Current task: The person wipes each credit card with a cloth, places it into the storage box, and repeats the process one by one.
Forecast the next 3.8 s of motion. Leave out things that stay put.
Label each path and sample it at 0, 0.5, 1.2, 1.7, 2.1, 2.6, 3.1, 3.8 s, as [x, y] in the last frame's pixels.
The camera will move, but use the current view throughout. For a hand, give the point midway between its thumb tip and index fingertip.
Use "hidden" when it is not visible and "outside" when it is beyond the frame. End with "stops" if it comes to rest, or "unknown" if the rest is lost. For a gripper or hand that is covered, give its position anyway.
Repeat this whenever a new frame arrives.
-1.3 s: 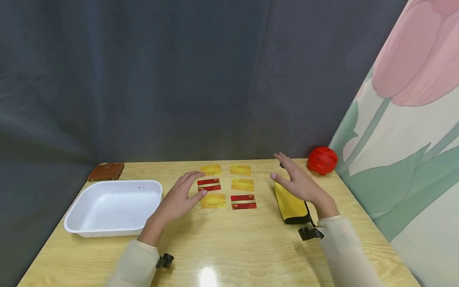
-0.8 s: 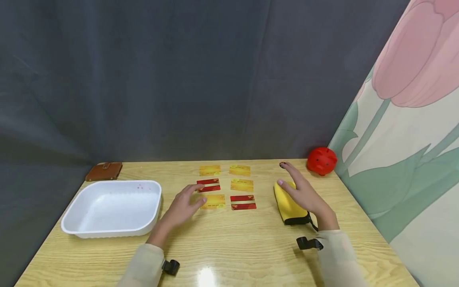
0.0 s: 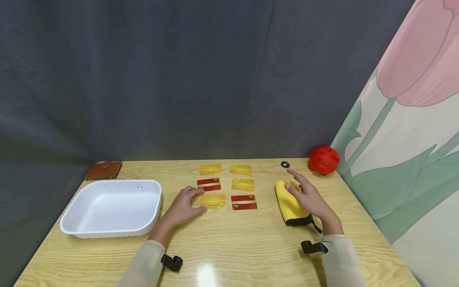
yellow cloth with black trim: [293, 203] [293, 203] [290, 201] [289, 201] [290, 201] [292, 197] [276, 184] [251, 183]
gold credit card: [213, 201] [213, 201] [213, 199] [214, 200] [214, 199] [213, 197] [218, 184] [219, 178]
left hand: [211, 200] [212, 201] [211, 200] [211, 201] [211, 198] [211, 197] [216, 185] [217, 178]
right hand: [291, 178] [293, 182] [286, 197] [287, 196] [290, 195] [289, 189] [275, 176] [251, 175]

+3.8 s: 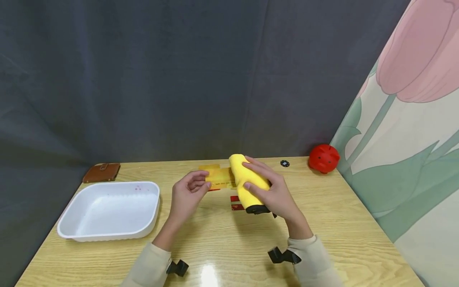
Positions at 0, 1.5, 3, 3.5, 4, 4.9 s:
yellow cloth with black trim: [250, 184] [259, 180] [267, 178] [266, 178] [254, 185] [237, 192]
right hand: [249, 175] [258, 171] [267, 169] [266, 169] [253, 177] [235, 183]

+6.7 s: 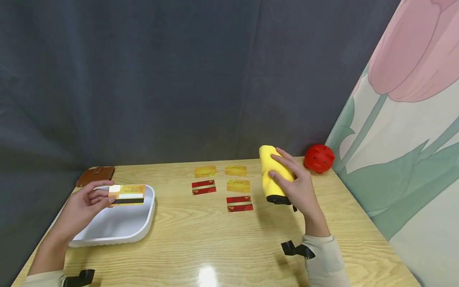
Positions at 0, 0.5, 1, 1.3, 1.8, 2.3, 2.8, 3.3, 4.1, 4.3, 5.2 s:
gold credit card: [127, 195] [124, 204] [127, 211] [128, 210] [128, 208] [134, 211] stops
left hand: [120, 191] [120, 198] [124, 203] [123, 205] [121, 205] [121, 199] [155, 183] [221, 187] [237, 202] [238, 204] [236, 199]

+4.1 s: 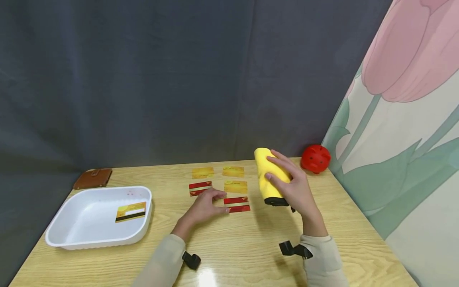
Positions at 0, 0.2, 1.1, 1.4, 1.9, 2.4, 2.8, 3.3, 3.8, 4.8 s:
yellow cloth with black trim: [272, 177] [272, 177] [272, 178] [271, 178] [267, 180] [254, 184] [232, 195] [231, 194] [253, 184] [262, 180]
red credit card: [237, 205] [237, 205] [235, 204] [229, 197] [218, 197] [216, 190] [211, 188] [210, 187] [217, 182] [212, 179]
left hand: [234, 202] [235, 204] [233, 200] [226, 193] [213, 194] [211, 192] [214, 188] [217, 186] [212, 184] [206, 181]
right hand: [272, 167] [272, 167] [271, 167] [271, 167] [266, 169] [253, 175] [231, 187] [229, 187] [252, 174] [261, 169]

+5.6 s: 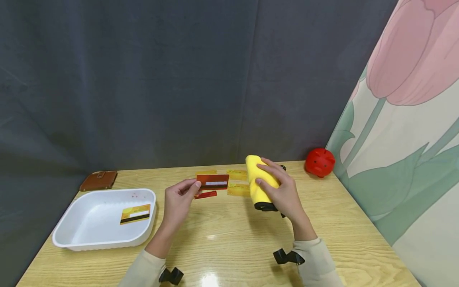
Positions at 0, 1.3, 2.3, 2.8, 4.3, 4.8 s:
yellow cloth with black trim: [263, 183] [232, 199] [262, 184] [275, 178] stops
red credit card: [213, 182] [211, 188] [216, 181] [158, 181] [136, 208] [138, 207]
left hand: [206, 182] [217, 186] [209, 182] [153, 183] [133, 201] [135, 204]
right hand: [262, 174] [230, 191] [260, 174] [275, 167] stops

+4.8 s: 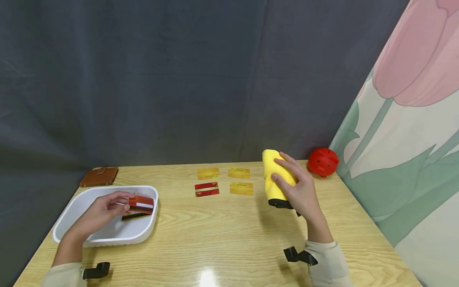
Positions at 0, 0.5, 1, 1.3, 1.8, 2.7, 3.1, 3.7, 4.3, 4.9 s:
left hand: [137, 202] [130, 200] [131, 203] [129, 200] [162, 188] [211, 188] [206, 187] [205, 188] [206, 192] [204, 187]

